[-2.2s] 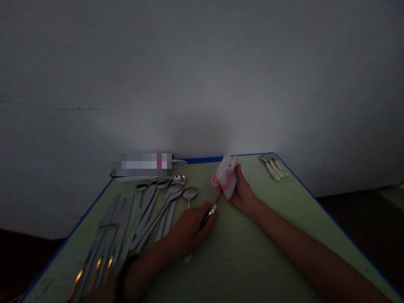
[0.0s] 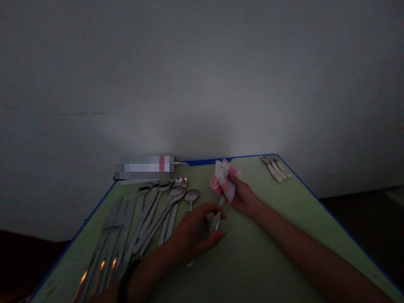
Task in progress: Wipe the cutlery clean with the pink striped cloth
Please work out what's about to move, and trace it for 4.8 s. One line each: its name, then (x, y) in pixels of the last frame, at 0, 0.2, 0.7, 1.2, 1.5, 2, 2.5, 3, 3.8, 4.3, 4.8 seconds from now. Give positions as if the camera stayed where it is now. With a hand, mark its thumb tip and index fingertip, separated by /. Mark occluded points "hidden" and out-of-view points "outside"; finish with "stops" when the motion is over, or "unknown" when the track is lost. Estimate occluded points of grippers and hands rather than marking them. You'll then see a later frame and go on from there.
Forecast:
left hand: (219, 233)/(221, 212) (221, 233)/(222, 221) (218, 230)/(225, 221) (219, 243)/(227, 239) (218, 244)/(226, 239) (223, 250)/(226, 239) (210, 226)/(223, 219) (213, 218)/(220, 217) (215, 218)/(221, 219) (214, 219)/(223, 203) (215, 221)/(219, 195)

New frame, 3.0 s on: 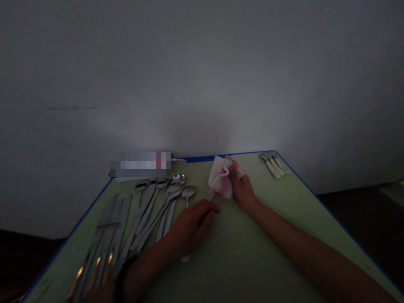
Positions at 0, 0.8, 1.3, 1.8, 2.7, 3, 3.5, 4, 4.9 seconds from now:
left hand: (212, 215)/(219, 214) (214, 215)/(219, 215) (213, 216)/(222, 200) (214, 218)/(218, 192) stops
right hand: (231, 170)/(225, 167) (223, 177)/(217, 173) (224, 175)/(217, 168) (224, 173)/(219, 171) (232, 166)/(223, 164) (223, 176)/(220, 170) (227, 170)/(221, 168) (225, 172)/(220, 170) (223, 175)/(219, 169)

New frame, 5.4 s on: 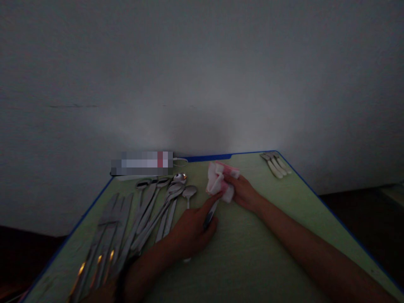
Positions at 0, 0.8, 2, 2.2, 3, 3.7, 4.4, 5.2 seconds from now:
pink and white striped cloth: (222, 181) (222, 177) (222, 179) (222, 179) (226, 175) (227, 172) (224, 180) (220, 184)
long-handled metal spoon: (217, 202) (217, 200) (224, 190) (223, 190) (226, 198) (226, 195) (222, 196) (220, 189)
left hand: (216, 220)/(220, 193) (216, 218)/(219, 191) (217, 219)/(226, 211) (217, 220)/(227, 210) (224, 236)/(228, 221) (221, 239)/(228, 234) (219, 231)/(219, 237) (218, 222)/(223, 223)
right hand: (223, 176)/(219, 171) (229, 167)/(222, 166) (229, 168)/(221, 170) (229, 168)/(221, 169) (230, 168)/(225, 164) (236, 164)/(229, 163) (229, 170)/(223, 166) (225, 174)/(219, 178)

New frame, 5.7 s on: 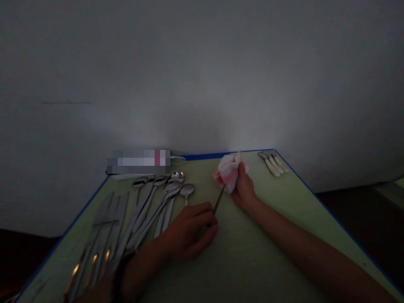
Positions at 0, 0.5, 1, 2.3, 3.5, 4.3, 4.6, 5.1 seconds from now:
pink and white striped cloth: (229, 171) (225, 173) (228, 169) (227, 173) (228, 173) (213, 185) (228, 171) (230, 173)
long-handled metal spoon: (222, 190) (220, 192) (221, 190) (221, 193) (226, 192) (220, 179) (225, 190) (222, 189)
left hand: (214, 229)/(212, 233) (216, 222)/(215, 228) (220, 225)/(211, 235) (221, 225)/(208, 237) (222, 224)/(216, 208) (216, 209)/(219, 216) (219, 214)/(223, 223) (215, 216)/(219, 219)
right hand: (241, 163)/(232, 162) (226, 170)/(224, 167) (232, 164)/(230, 161) (234, 166)/(224, 169) (229, 167)/(225, 169) (220, 177)/(214, 185) (234, 163)/(226, 163) (229, 166)/(227, 164)

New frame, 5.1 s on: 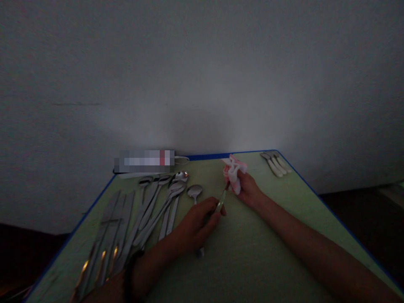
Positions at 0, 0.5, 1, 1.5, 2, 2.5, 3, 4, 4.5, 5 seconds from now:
pink and white striped cloth: (234, 173) (227, 176) (231, 176) (238, 169) (237, 171) (229, 175) (228, 180) (266, 197) (270, 211) (266, 214)
long-handled metal spoon: (226, 189) (224, 190) (224, 192) (231, 189) (230, 189) (228, 194) (236, 198) (240, 191) (245, 199) (246, 201)
left hand: (220, 214)/(224, 217) (219, 213)/(220, 221) (216, 214)/(216, 224) (220, 216)/(219, 227) (222, 213)/(221, 224) (227, 223)/(218, 231) (211, 200)/(211, 206) (210, 198)/(211, 206) (218, 212)/(221, 211) (221, 210)/(219, 194)
right hand: (233, 166)/(230, 164) (231, 167)/(223, 167) (232, 167)/(231, 163) (245, 160)/(238, 161) (241, 163)/(235, 166) (232, 167)/(226, 169) (227, 176)/(217, 171) (256, 191)/(254, 195) (252, 206)/(258, 207) (249, 206)/(255, 207)

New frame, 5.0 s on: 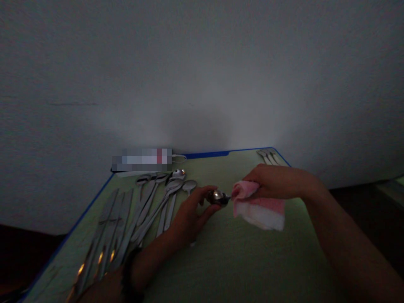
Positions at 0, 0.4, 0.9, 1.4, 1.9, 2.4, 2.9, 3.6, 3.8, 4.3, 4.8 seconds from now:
pink and white striped cloth: (259, 208) (234, 211) (267, 184) (243, 207) (235, 211) (222, 181) (201, 175) (210, 183) (226, 188) (203, 189) (205, 190)
long-handled metal spoon: (240, 196) (236, 190) (236, 180) (237, 189) (227, 193) (212, 174) (201, 168) (189, 163) (193, 165) (198, 157) (201, 164)
left hand: (216, 206)/(215, 190) (209, 204)/(209, 199) (207, 195)/(207, 187) (214, 201)/(214, 181) (207, 198)/(212, 202) (192, 178)/(195, 184) (176, 166)/(190, 157) (153, 148)/(156, 171) (145, 144)/(147, 166) (163, 154)/(168, 159) (171, 177)/(183, 145)
right hand: (242, 201)/(249, 201) (225, 205)/(227, 202) (251, 177)/(253, 182) (227, 203)/(235, 200) (228, 202)/(230, 204) (215, 168)/(219, 162) (193, 153)/(189, 159) (199, 172)/(202, 175) (209, 178)/(222, 184) (188, 167)/(186, 172) (192, 167)/(191, 180)

